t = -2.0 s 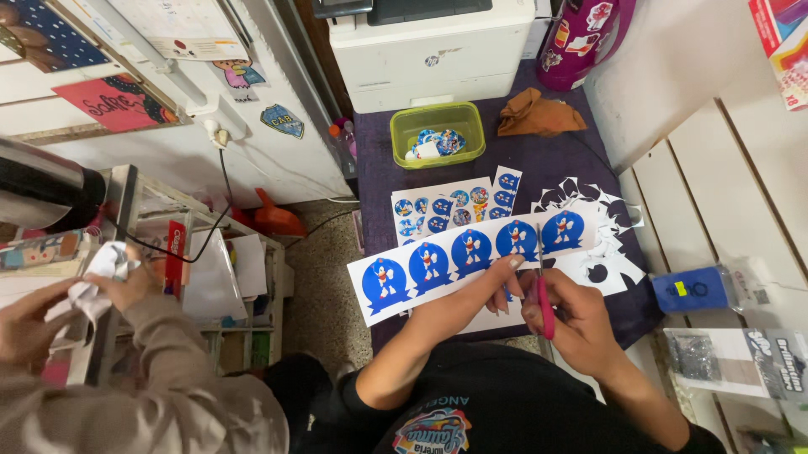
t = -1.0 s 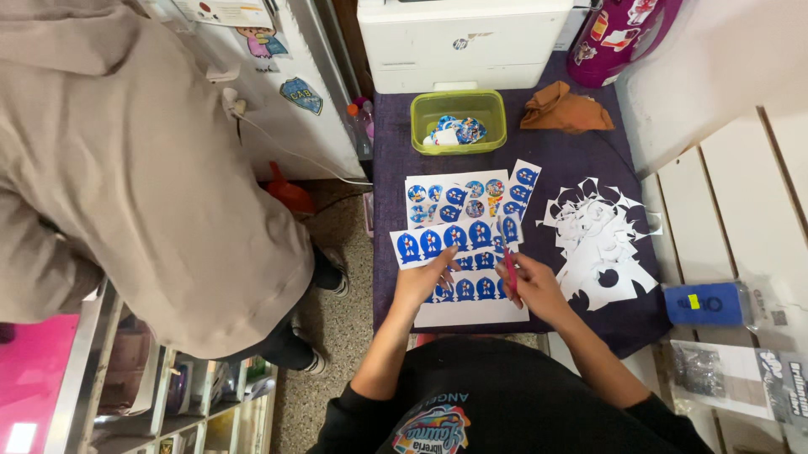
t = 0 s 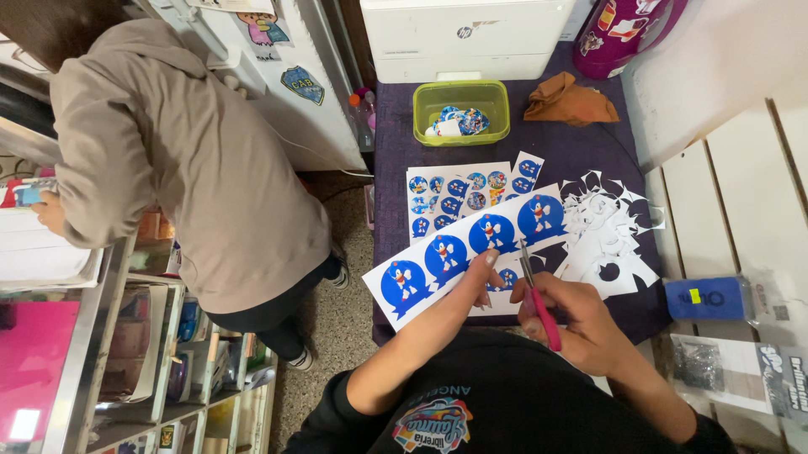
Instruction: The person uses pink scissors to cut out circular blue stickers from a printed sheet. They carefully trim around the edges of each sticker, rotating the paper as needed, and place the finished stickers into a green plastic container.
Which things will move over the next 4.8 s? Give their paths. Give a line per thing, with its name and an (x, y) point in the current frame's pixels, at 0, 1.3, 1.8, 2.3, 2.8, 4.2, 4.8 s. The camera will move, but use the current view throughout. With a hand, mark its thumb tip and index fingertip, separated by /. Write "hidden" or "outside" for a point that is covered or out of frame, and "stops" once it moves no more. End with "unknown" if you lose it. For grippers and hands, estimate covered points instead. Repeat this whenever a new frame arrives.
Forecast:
pink-handled scissors: (537, 300) (539, 293) (517, 266) (491, 273) (508, 287) (520, 281) (501, 265)
white paper strip with blue Sonic stickers: (466, 250) (484, 260) (473, 238) (433, 222) (466, 230) (486, 239) (474, 233)
left hand: (494, 253)/(500, 286) (508, 269)/(496, 310) (487, 250)/(477, 262) (438, 230)/(440, 238) (474, 247)/(473, 255) (491, 251)/(487, 248) (477, 249)/(472, 252)
right hand: (521, 323)/(513, 307) (525, 314)/(512, 297) (502, 277)/(496, 273) (482, 282)/(480, 280) (493, 309)/(488, 301) (503, 298)/(497, 292) (486, 272)/(481, 271)

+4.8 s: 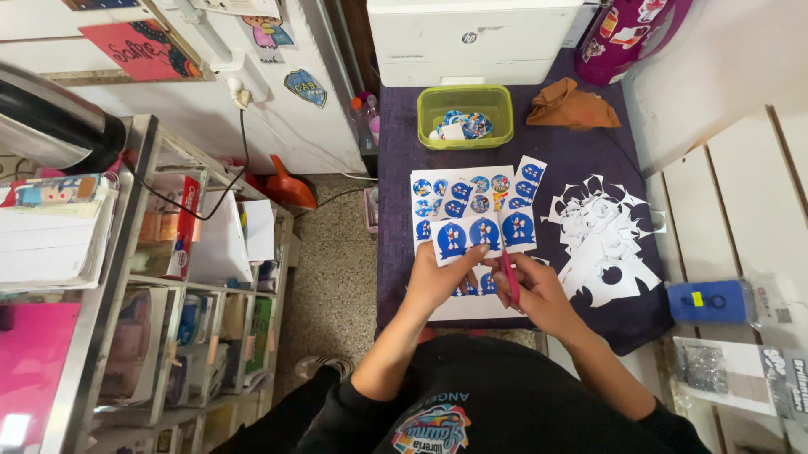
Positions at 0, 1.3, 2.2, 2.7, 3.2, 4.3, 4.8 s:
pink-handled scissors: (509, 267) (519, 291) (522, 295) (523, 296) (521, 294) (505, 291) (498, 316)
white paper strip with blue Sonic stickers: (482, 236) (500, 227) (505, 234) (506, 233) (508, 241) (481, 253) (456, 252)
left hand: (485, 252)/(480, 255) (486, 253)/(488, 249) (487, 261)/(491, 256) (490, 260)/(494, 258) (493, 267)/(494, 273) (478, 273)/(479, 274) (455, 267)/(458, 279)
right hand: (494, 275)/(489, 274) (506, 311)/(496, 300) (505, 314)/(500, 306) (506, 314)/(501, 303) (504, 313)/(498, 302) (492, 298)/(486, 302) (490, 335)/(475, 309)

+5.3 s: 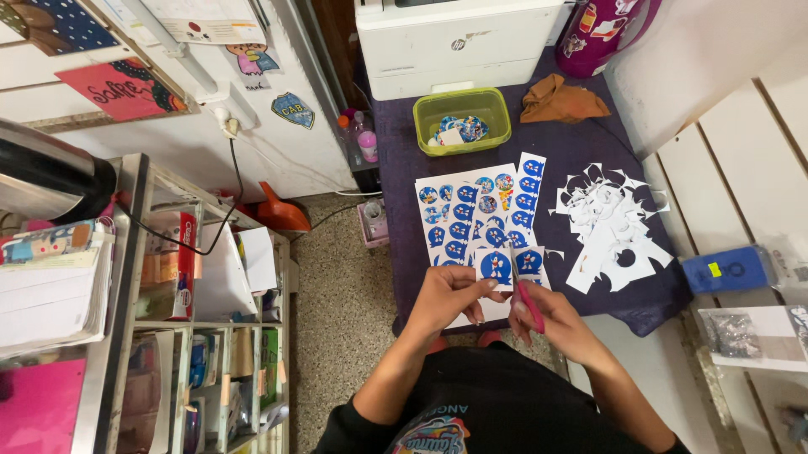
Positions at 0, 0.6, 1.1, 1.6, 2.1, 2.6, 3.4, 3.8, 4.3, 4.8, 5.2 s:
pink-handled scissors: (525, 298) (513, 275) (548, 251) (587, 254) (617, 288) (624, 291) (631, 314) (647, 316) (658, 320) (659, 318) (652, 316)
white paper strip with blue Sonic stickers: (495, 269) (480, 255) (499, 231) (512, 241) (574, 248) (577, 260) (572, 266) (593, 271) (599, 274) stops
left hand: (494, 286)/(492, 288) (484, 268)/(479, 268) (507, 244)/(504, 244) (528, 257)/(523, 257) (590, 262)/(586, 257) (605, 261)/(602, 269) (589, 272)/(586, 299) (612, 282)/(611, 302) (615, 283)/(607, 309) (620, 284)/(614, 300) (617, 282)/(608, 306)
right hand: (515, 305)/(508, 315) (504, 278)/(503, 283) (548, 246)/(523, 262) (579, 281)/(564, 267) (611, 313)/(582, 290) (625, 319)/(609, 313) (631, 344)/(623, 334) (642, 341)/(620, 327) (655, 343)/(625, 333) (663, 343)/(631, 332) (645, 341)/(629, 330)

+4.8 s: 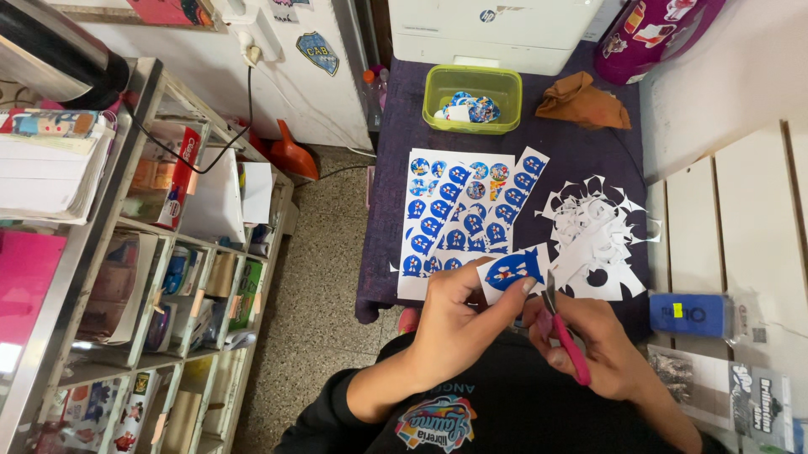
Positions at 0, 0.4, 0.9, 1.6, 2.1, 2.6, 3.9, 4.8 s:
pink-handled scissors: (562, 329) (558, 326) (555, 321) (557, 323) (560, 325) (566, 322) (615, 234) (597, 287)
white paper strip with blue Sonic stickers: (514, 271) (513, 268) (511, 266) (514, 270) (521, 273) (533, 272) (547, 201) (523, 236)
left hand: (528, 284)/(518, 298) (526, 282)/(509, 303) (525, 279)/(510, 299) (522, 268)/(518, 282) (532, 272)/(526, 284) (544, 272)/(537, 291) (558, 215)/(551, 206) (517, 258)/(470, 285)
right hand: (550, 351)/(537, 337) (539, 346)/(537, 335) (536, 342)/(538, 334) (536, 341)/(550, 340) (536, 343)/(550, 342) (544, 336)/(544, 334) (593, 236)/(592, 231) (559, 313)/(557, 286)

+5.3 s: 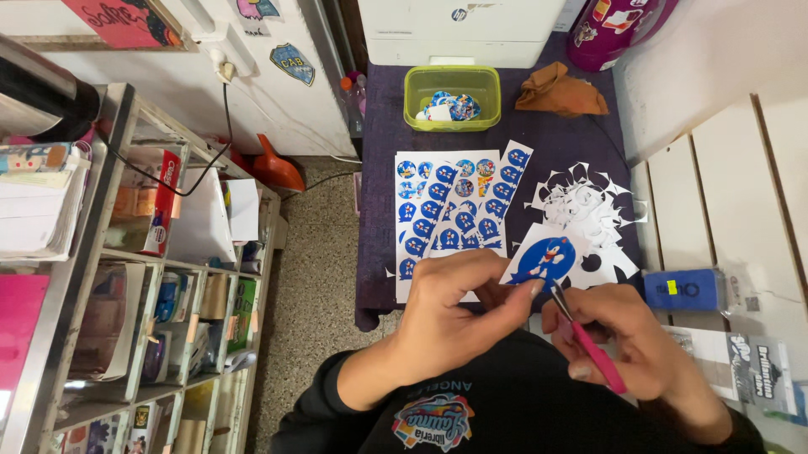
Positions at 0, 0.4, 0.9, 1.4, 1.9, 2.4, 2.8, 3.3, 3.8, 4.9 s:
pink-handled scissors: (582, 334) (582, 334) (584, 335) (584, 333) (581, 329) (581, 327) (582, 324) (584, 322) (583, 321) (608, 342)
white paper strip with blue Sonic stickers: (544, 261) (544, 260) (546, 260) (547, 259) (544, 257) (545, 256) (545, 253) (547, 252) (545, 251) (544, 281)
left hand: (536, 285)/(490, 308) (535, 285)/(502, 307) (536, 283)/(503, 309) (538, 282)/(496, 305) (535, 278)/(495, 304) (535, 279)/(503, 302) (536, 277)/(499, 300) (539, 275)/(498, 298) (537, 274)/(504, 296) (520, 295)/(481, 317)
right hand: (570, 372)/(556, 343) (572, 371)/(556, 338) (575, 371)/(563, 345) (575, 366)/(561, 341) (573, 364)/(555, 337) (571, 363)/(557, 337) (571, 360)/(558, 335) (574, 355)/(559, 332) (570, 354)/(558, 329) (609, 398)/(584, 351)

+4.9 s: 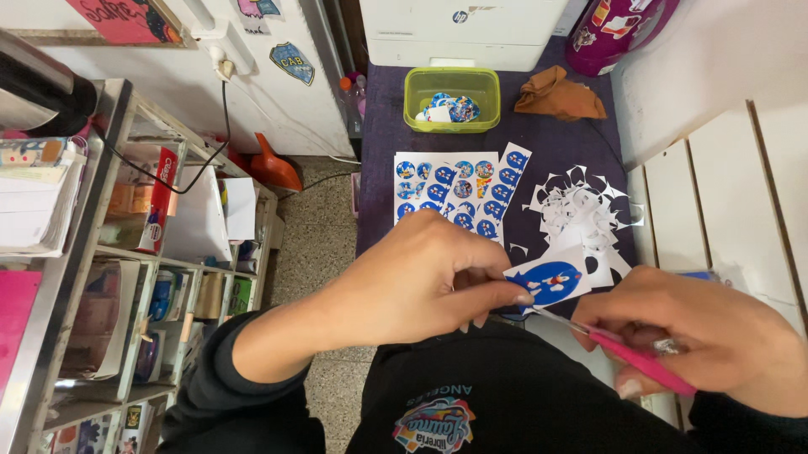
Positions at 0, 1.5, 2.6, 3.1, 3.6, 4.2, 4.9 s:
pink-handled scissors: (609, 343) (614, 366) (623, 357) (663, 270) (642, 243) (602, 229) (556, 263)
white paper strip with blue Sonic stickers: (549, 280) (565, 307) (552, 254) (562, 270) (549, 247) (517, 222) (485, 252)
left hand: (525, 294)/(486, 316) (546, 303)/(484, 315) (523, 260)/(496, 290) (539, 281)/(524, 313) (529, 261)/(534, 285) (525, 257)/(524, 254) (504, 261)/(502, 273)
right hand: (610, 398)/(585, 352) (625, 425)/(599, 387) (613, 405)/(579, 350) (575, 310)/(596, 257) (564, 281)/(580, 249) (543, 259)/(568, 234) (520, 264)/(542, 245)

